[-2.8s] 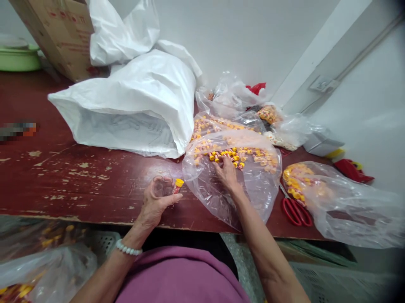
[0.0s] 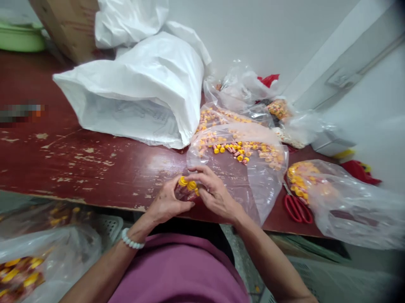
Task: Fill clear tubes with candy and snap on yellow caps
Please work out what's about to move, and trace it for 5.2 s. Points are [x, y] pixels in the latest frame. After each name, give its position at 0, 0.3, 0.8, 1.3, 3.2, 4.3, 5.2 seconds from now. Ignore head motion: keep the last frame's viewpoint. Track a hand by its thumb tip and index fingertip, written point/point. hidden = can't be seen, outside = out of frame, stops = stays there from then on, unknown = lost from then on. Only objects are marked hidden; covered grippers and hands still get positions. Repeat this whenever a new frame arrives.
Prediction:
left hand: [193, 202]/[192, 185] [193, 197]/[186, 185] [197, 198]/[190, 185] [194, 200]/[192, 186] outside [120, 156]/[115, 149] [151, 112]/[138, 110]
right hand: [203, 184]/[186, 178] [234, 155]/[235, 152] [230, 155]/[228, 155] [191, 187]/[185, 177] [172, 184]/[174, 174] [177, 182]/[171, 182] [176, 184]/[171, 179]

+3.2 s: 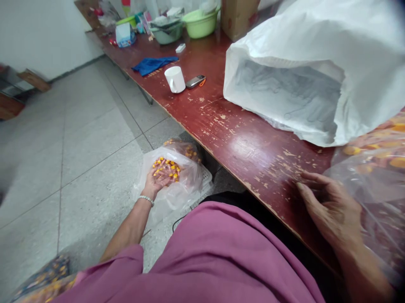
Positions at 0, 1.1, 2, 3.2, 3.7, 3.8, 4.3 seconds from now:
bunch of clear tubes: hidden hidden hidden [301, 151] [280, 150] [276, 152] [269, 151]
left hand: [161, 168]/[163, 166] [254, 127]/[253, 119] [290, 84]/[273, 81] [290, 161]/[299, 141] [262, 152]/[281, 141] [265, 150]/[279, 142] [240, 146]/[259, 139]
right hand: [298, 184]/[303, 173] [306, 186]/[297, 180] [296, 185]/[294, 176] [323, 193]/[314, 179] [299, 144]/[288, 135] [299, 146]/[287, 140] [307, 152]/[303, 144]

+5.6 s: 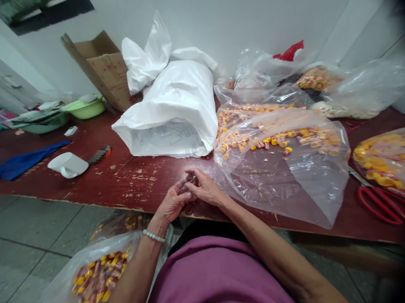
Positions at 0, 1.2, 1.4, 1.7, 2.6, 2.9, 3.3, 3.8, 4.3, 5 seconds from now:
bunch of clear tubes: [186, 184] [184, 179] [184, 179] [185, 179] [203, 190] [205, 192] [203, 192] [208, 190] [219, 196] [217, 194]
yellow cap with candy: hidden hidden hidden hidden [225, 184] [219, 185] [209, 191] [214, 187] [226, 196] [225, 194]
left hand: [193, 193]/[191, 177] [198, 180]/[190, 175] [198, 179]/[190, 174] [200, 180]/[191, 175] [218, 197]/[209, 187] [220, 201]/[211, 191] [217, 202]/[209, 191] [222, 198]/[212, 188] [223, 202]/[223, 192] [223, 204]/[219, 196]
right hand: [188, 185]/[185, 172] [234, 142]/[237, 140] [216, 143]/[218, 140] [229, 150]/[228, 149] [217, 185]/[211, 174] [215, 190]/[214, 175] [211, 206]/[207, 192] [258, 170]/[262, 167] [230, 190]/[220, 188] [246, 176]/[234, 172]

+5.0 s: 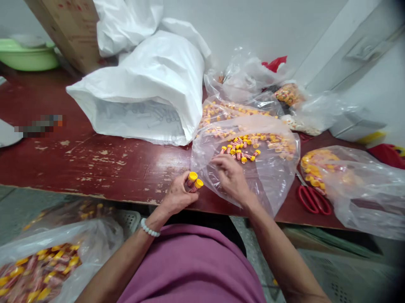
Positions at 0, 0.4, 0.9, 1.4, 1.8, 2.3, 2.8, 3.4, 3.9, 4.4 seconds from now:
bunch of clear tubes: [192, 183] [190, 182] [192, 183] [190, 185] [185, 185] [182, 184] [176, 191] hidden hidden hidden
yellow cap with candy: hidden hidden [198, 183] [187, 187] [182, 183] [177, 181] hidden hidden hidden hidden
left hand: [196, 193]/[194, 185] [195, 191]/[192, 183] [195, 192]/[195, 182] [197, 194]/[196, 184] [199, 198]/[196, 183] [194, 199]/[192, 189] [185, 202]/[185, 194] [37, 266]/[38, 265] [88, 226]/[78, 222] [162, 134]/[165, 127]
right hand: [222, 168]/[211, 163] [229, 158]/[233, 156] [202, 185]/[191, 180] [200, 192]/[188, 187] [189, 203]/[186, 175] [179, 215]/[185, 170] [170, 210]/[167, 182] [169, 200]/[165, 185] [177, 189]/[171, 184] [185, 181]/[181, 178]

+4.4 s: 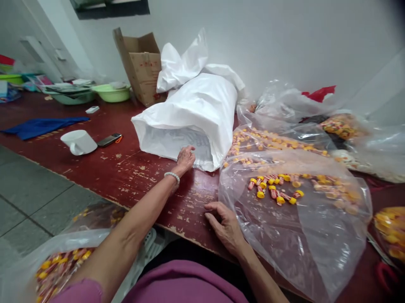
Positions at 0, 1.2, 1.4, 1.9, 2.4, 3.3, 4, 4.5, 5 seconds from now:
bunch of clear tubes: hidden hidden hidden [200, 158] [200, 193] [238, 230] [229, 219] [233, 223] [236, 244]
yellow cap with candy: hidden hidden hidden hidden hidden hidden [285, 198] [245, 219] [237, 223]
left hand: [192, 158]/[196, 151] [187, 171]/[188, 169] [191, 164]/[191, 155] [202, 160]/[204, 157] [207, 189]/[207, 183] [244, 241]/[247, 236] [243, 230]/[238, 223] [245, 234]/[242, 233] [247, 251]/[247, 247]
right hand: [209, 214]/[205, 209] [210, 215]/[205, 210] [210, 215]/[205, 210] [214, 216]/[210, 211] [290, 197]/[284, 192] [251, 197]/[248, 183] [279, 195]/[274, 190] [245, 226]/[234, 211] [232, 198]/[233, 182]

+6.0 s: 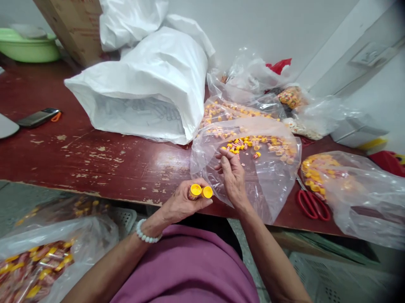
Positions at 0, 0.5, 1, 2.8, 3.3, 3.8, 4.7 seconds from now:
bunch of clear tubes: [198, 194] [211, 166] [222, 155] hidden hidden hidden hidden
left hand: [213, 201]/[211, 197] [210, 166]/[213, 167] [220, 151]/[225, 153] unknown
right hand: [222, 157]/[219, 150] [235, 170]/[231, 163] [250, 170]/[246, 164] [239, 165]/[237, 165] [247, 171]/[242, 170] [242, 171]/[239, 170] [236, 157]/[229, 157]

